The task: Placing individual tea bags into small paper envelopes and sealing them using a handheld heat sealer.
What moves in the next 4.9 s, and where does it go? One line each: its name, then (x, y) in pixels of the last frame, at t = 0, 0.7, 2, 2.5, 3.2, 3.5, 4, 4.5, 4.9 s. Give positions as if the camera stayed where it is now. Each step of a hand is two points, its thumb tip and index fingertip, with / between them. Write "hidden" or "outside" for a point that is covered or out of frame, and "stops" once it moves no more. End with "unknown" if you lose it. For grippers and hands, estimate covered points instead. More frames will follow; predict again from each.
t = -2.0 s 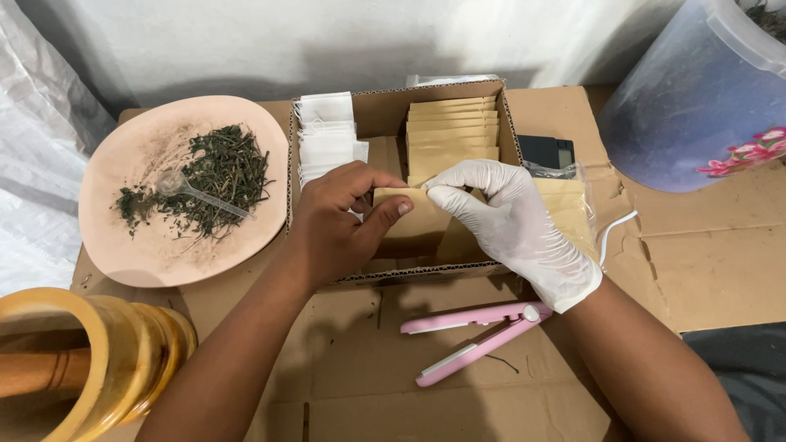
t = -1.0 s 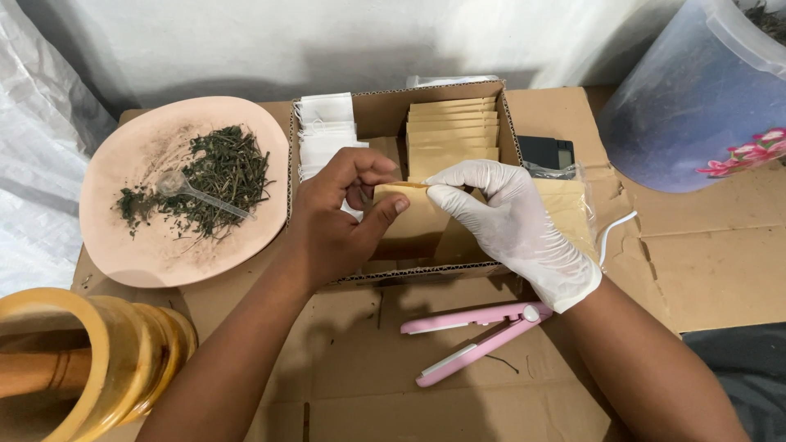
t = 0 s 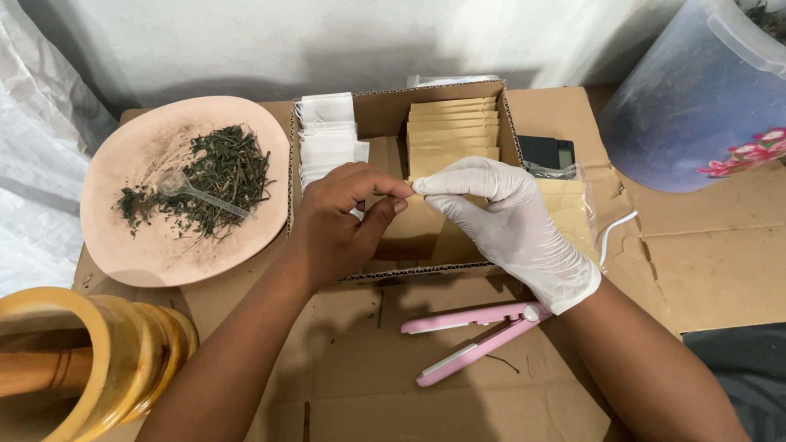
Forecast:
left hand: (399, 195)/(411, 193) (398, 197)/(402, 198) (403, 198)/(401, 174) (404, 199)/(396, 195) (409, 223)/(402, 218) (413, 236)/(398, 231) (416, 225)/(407, 209) (399, 191)/(396, 183) (408, 195)/(414, 200)
right hand: (421, 202)/(421, 185) (420, 201)/(423, 189) (423, 186)/(433, 170) (423, 191)/(433, 171) (430, 194)/(435, 188) (429, 196)/(433, 192) (435, 189)/(445, 183) (434, 181)/(440, 179) (429, 189)/(437, 186)

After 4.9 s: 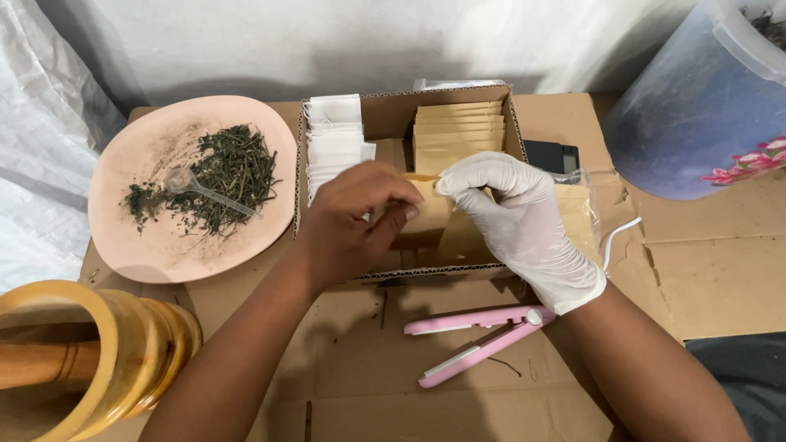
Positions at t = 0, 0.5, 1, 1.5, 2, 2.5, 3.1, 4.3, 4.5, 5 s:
left hand: (416, 196)/(423, 200) (408, 201)/(414, 192) (412, 203)/(407, 186) (414, 201)/(405, 182) (409, 200)/(396, 177) (413, 201)/(402, 181) (412, 195)/(415, 182) (414, 195)/(411, 185) (413, 199)/(417, 174) (405, 192)/(408, 181)
right hand: (437, 190)/(445, 187) (427, 200)/(437, 188) (428, 195)/(440, 178) (433, 195)/(444, 182) (428, 203)/(436, 166) (430, 194)/(437, 165) (434, 197)/(432, 178) (437, 190)/(439, 191) (442, 183)/(447, 182) (439, 184)/(443, 184)

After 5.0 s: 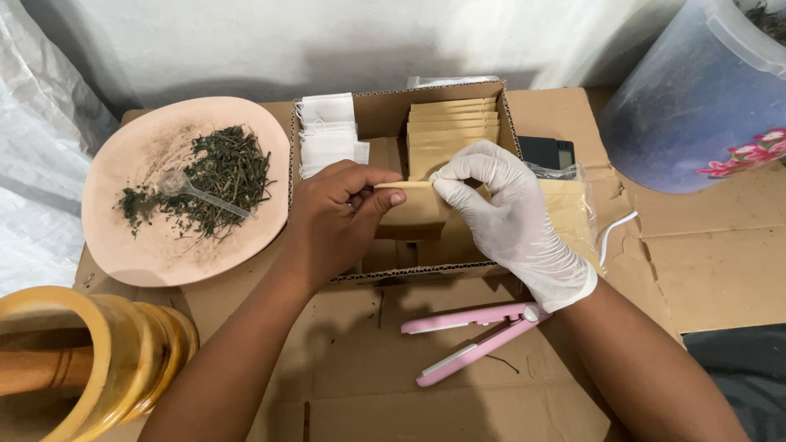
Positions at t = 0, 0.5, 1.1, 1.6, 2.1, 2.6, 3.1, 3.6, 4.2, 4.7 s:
brown paper envelope: (413, 209) (412, 211) (415, 215) (414, 212) (417, 218) (417, 205) (423, 214) (428, 220) (428, 220) (421, 224)
pink handheld heat sealer: (481, 329) (481, 329) (481, 329) (481, 329) (481, 329) (481, 329) (481, 329) (482, 334) (527, 162) (493, 189)
left hand: (396, 191)/(399, 180) (398, 193)/(399, 187) (403, 193)/(402, 195) (400, 189)/(393, 189) (395, 186)/(393, 195) (406, 202)/(393, 172) (401, 208)/(394, 201) (403, 213)/(398, 203) (409, 213)/(410, 201) (404, 211)/(398, 207)
right hand: (429, 182)/(434, 182) (418, 199)/(419, 171) (416, 198)/(425, 189) (424, 193)/(437, 183) (424, 189)/(436, 186) (430, 183)/(438, 177) (477, 325)/(465, 284) (429, 378)/(464, 328) (497, 196)/(475, 112) (442, 210)/(457, 146)

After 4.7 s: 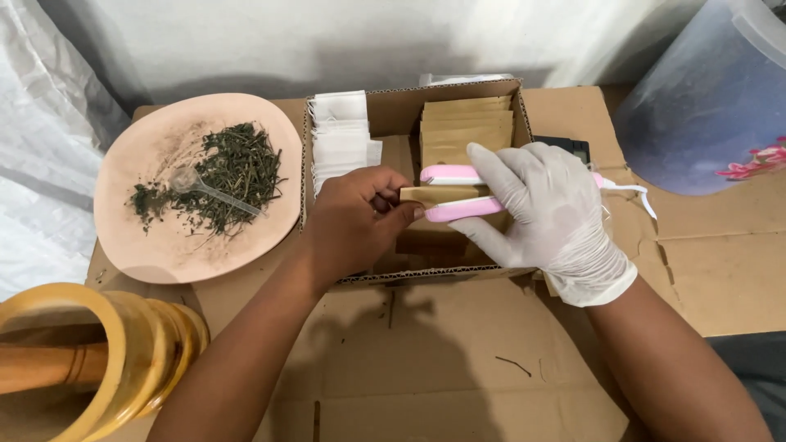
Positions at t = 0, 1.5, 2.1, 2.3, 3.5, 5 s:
brown paper envelope: (435, 223) (431, 228) (434, 241) stops
left hand: (417, 211)/(412, 206) (420, 215)/(407, 206) (440, 226)/(427, 195) stops
right hand: (456, 209)/(474, 145) (456, 203)/(473, 162) (457, 209)/(470, 180) stops

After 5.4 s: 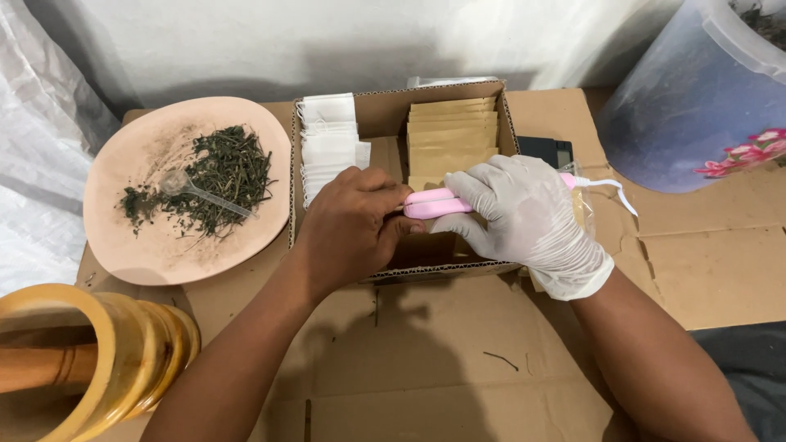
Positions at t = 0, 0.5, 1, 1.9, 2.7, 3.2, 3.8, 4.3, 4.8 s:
brown paper envelope: (426, 241) (424, 240) (425, 238) (425, 238) (420, 223) stops
left hand: (426, 221)/(412, 198) (424, 220)/(412, 197) (425, 218)/(412, 197) (424, 216)/(412, 190) (397, 228)/(388, 231) (409, 227)/(384, 233) (402, 226)/(398, 219) (396, 227)/(409, 211) (396, 228)/(388, 230)
right hand: (433, 218)/(455, 185) (434, 218)/(456, 185) (437, 214)/(444, 180) (431, 213)/(429, 177) (426, 210)/(447, 192) (420, 211)/(441, 189) (427, 212)/(452, 194) (433, 204)/(449, 167) (430, 204)/(454, 134)

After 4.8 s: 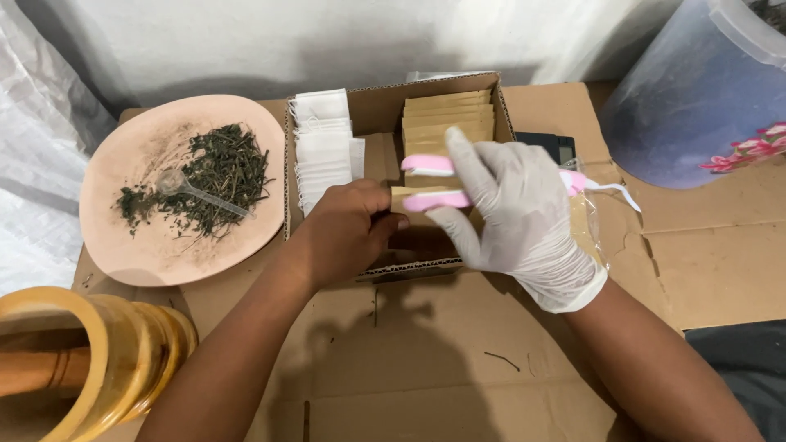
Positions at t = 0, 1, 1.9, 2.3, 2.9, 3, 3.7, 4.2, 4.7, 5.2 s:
brown paper envelope: (422, 220) (422, 224) (419, 230) (417, 225) (418, 224) (415, 228) (414, 232) (414, 231) (412, 231) (419, 243)
pink handheld heat sealer: (491, 183) (480, 190) (482, 192) (482, 188) (486, 184) (485, 185) (480, 192) stops
left hand: (394, 224)/(386, 227) (392, 222)/(405, 212) (396, 219)/(390, 215) (394, 221)/(384, 164) (387, 216)/(389, 147) (393, 218)/(393, 147) (402, 224)/(405, 158) (399, 223)/(406, 173) (428, 252)/(421, 190) (421, 223)/(411, 206)
right hand: (428, 201)/(452, 128) (421, 209)/(435, 150) (421, 213)/(436, 158) (418, 210)/(434, 148) (426, 205)/(440, 138) (419, 211)/(439, 138) (422, 216)/(429, 162) (421, 215)/(430, 162) (427, 216)/(435, 174) (427, 214)/(433, 174)

